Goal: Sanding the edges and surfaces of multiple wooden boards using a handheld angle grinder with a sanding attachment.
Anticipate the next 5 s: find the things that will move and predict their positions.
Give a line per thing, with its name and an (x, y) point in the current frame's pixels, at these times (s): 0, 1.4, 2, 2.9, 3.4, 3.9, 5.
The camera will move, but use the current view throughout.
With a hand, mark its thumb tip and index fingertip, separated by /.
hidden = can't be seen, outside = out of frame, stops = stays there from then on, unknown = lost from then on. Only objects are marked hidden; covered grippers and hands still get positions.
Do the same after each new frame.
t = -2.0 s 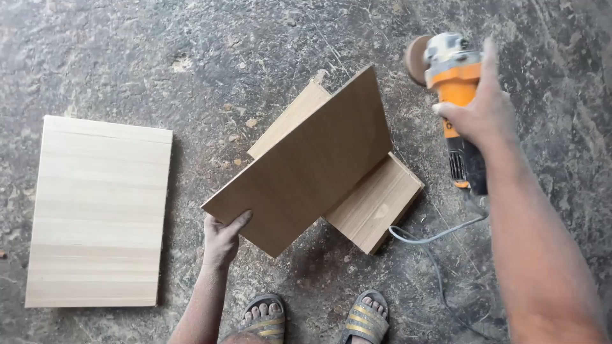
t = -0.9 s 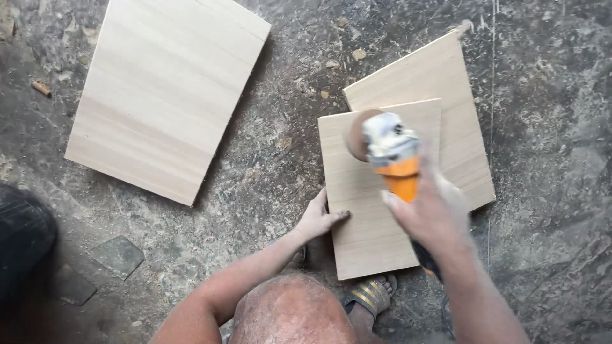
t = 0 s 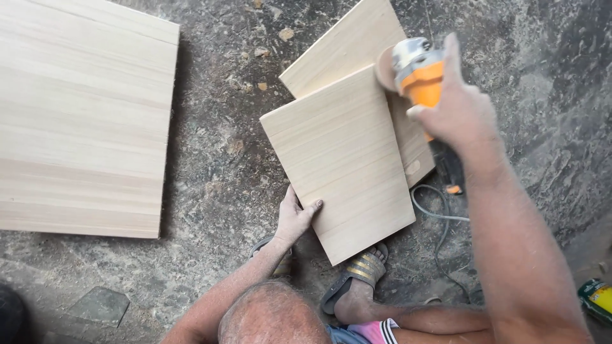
orange angle grinder: (427, 100) (546, 213) (277, 214) (478, 87) (611, 180) (561, 195) (318, 151)
light wooden board: (342, 162) (343, 145) (360, 143) (357, 151) (377, 153) (343, 149) (320, 174)
left hand: (318, 204)/(305, 182) (270, 185)/(263, 185) (302, 213)/(290, 197) (299, 215)/(293, 201) (303, 166)/(284, 151) (315, 197)/(307, 184) (314, 210)/(307, 198)
right hand: (423, 112)/(456, 34) (494, 224)/(579, 151) (291, 233)/(267, 181) (470, 98)/(514, 21) (583, 183)/outside (537, 207)/(552, 182) (325, 175)/(317, 104)

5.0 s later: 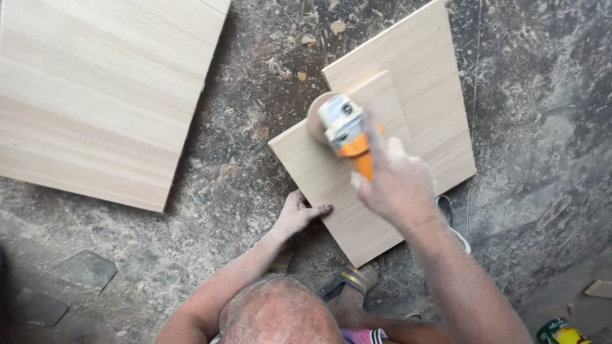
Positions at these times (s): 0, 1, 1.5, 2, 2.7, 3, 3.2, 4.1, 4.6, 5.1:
orange angle grinder: (359, 153) hidden hidden outside outside outside outside outside outside outside
light wooden board: (339, 177) (6, 39) (47, 83) stops
light wooden board: (416, 91) (416, 91) (416, 91) (422, 113) (499, 240) (520, 207) (515, 199) (532, 204) (517, 217) (521, 242)
left hand: (331, 210)/(325, 196) outside outside/(6, 24) (355, 77)/(318, 68) (426, 273)/(441, 264) (434, 258)/(469, 266) (426, 252)/(469, 261) (427, 271)/(457, 278) (434, 266)/(481, 282) (424, 280)/(470, 290)

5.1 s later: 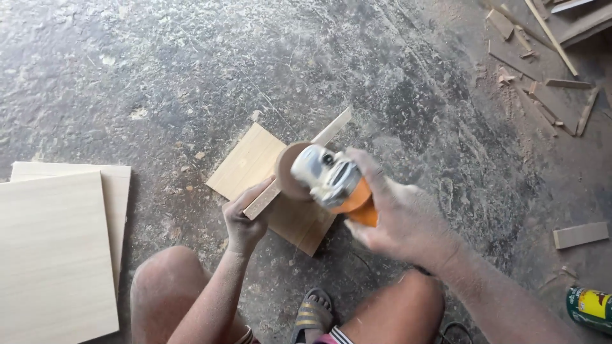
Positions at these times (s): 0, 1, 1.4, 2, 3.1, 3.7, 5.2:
orange angle grinder: (349, 198) (392, 152) (338, 199) (318, 217) (445, 157) (467, 201) (339, 197)
light wooden board: (298, 164) (291, 170) (302, 157) (304, 153) (294, 164) (299, 158) (289, 156)
left hand: (266, 203)/(270, 184) (274, 203)/(270, 185) (272, 204)/(268, 184) (278, 203)/(272, 188) (281, 207)/(264, 177) (251, 180)/(238, 169) (268, 201)/(264, 176)
right hand: (357, 221)/(356, 147) (387, 173)/(398, 98) (343, 226)/(340, 146) (330, 251)/(317, 168) (431, 156)/(479, 105) (462, 200)/(490, 175) (340, 225)/(334, 141)

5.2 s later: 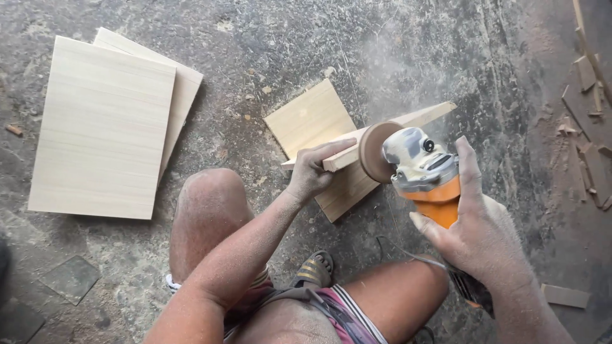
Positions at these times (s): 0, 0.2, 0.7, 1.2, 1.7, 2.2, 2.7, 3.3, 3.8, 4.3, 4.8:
orange angle grinder: (435, 199) (403, 203) (400, 212) (407, 211) (480, 189) (416, 209) (494, 186) (481, 185) (395, 216) (495, 181) (511, 229)
light wooden board: (373, 136) (380, 135) (385, 136) (397, 142) (371, 152) (388, 151) (374, 159) (366, 160) (386, 149) (374, 156) (393, 152)
left hand: (340, 171)/(353, 146) (335, 171)/(351, 156) (343, 173)/(352, 155) (340, 176)/(353, 162) (337, 172)/(351, 154) (335, 180)/(347, 162) (346, 178)/(354, 163) (338, 179)/(350, 161) (336, 189)/(337, 177) (332, 178)/(348, 159) (365, 172)/(355, 164)
right hand: (420, 224)/(460, 144) (401, 233)/(434, 149) (400, 241)/(431, 162) (400, 241)/(441, 165) (463, 211)/(517, 141) (412, 231)/(453, 162) (479, 205)/(534, 141) (467, 210)/(519, 141) (394, 249)/(426, 168) (487, 196)/(535, 131) (508, 221)/(561, 207)

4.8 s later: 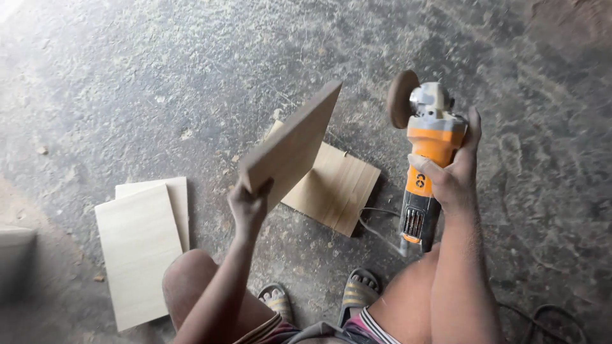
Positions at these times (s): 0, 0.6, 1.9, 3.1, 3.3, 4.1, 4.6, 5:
orange angle grinder: (428, 161) (432, 177) (293, 176) (321, 149) (268, 197) (349, 129) stops
light wooden board: (292, 148) (310, 157) (282, 145) (285, 155) (297, 144) (285, 153) (281, 164) (287, 158)
left hand: (273, 180)/(262, 177) (303, 162)/(303, 150) (250, 203)/(245, 191) (251, 201)/(245, 191) (255, 200)/(252, 192) (249, 199)/(245, 189) (250, 205)/(247, 194) (252, 205)/(248, 195)
right hand: (416, 155)/(470, 108) (416, 170)/(467, 133) (300, 193)/(290, 145) (320, 167)/(325, 116) (280, 212)/(268, 171) (351, 144)/(355, 95) (348, 142)/(349, 91) (356, 147)/(353, 100)

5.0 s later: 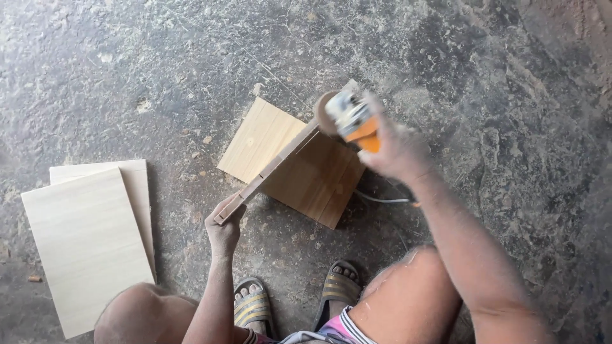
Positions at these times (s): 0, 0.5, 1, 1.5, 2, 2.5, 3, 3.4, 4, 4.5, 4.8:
orange angle grinder: (361, 132) (339, 159) (246, 233) (424, 178) (461, 179) (455, 183) (474, 193) (466, 188) (385, 223) (254, 225) (236, 247)
light wooden board: (284, 156) (283, 158) (298, 145) (301, 144) (298, 122) (271, 126) (317, 154) (305, 140) (302, 161) (283, 141) (274, 146)
left hand: (245, 209)/(240, 198) (246, 207)/(239, 195) (239, 209)/(237, 208) (263, 213)/(252, 172) (286, 113)/(282, 108) (244, 179)/(240, 173) (245, 188)/(237, 136) (286, 135)/(278, 114) (244, 211)/(244, 190) (231, 207)/(242, 176) (241, 206)/(244, 174)
right hand: (368, 152)/(368, 96) (336, 182)/(339, 124) (265, 252)/(240, 206) (403, 181)/(467, 130) (453, 178)/(516, 147) (448, 183)/(516, 154) (466, 191)/(538, 166) (458, 187)/(512, 161) (383, 229)/(412, 183) (260, 248)/(248, 196) (246, 263)/(233, 216)

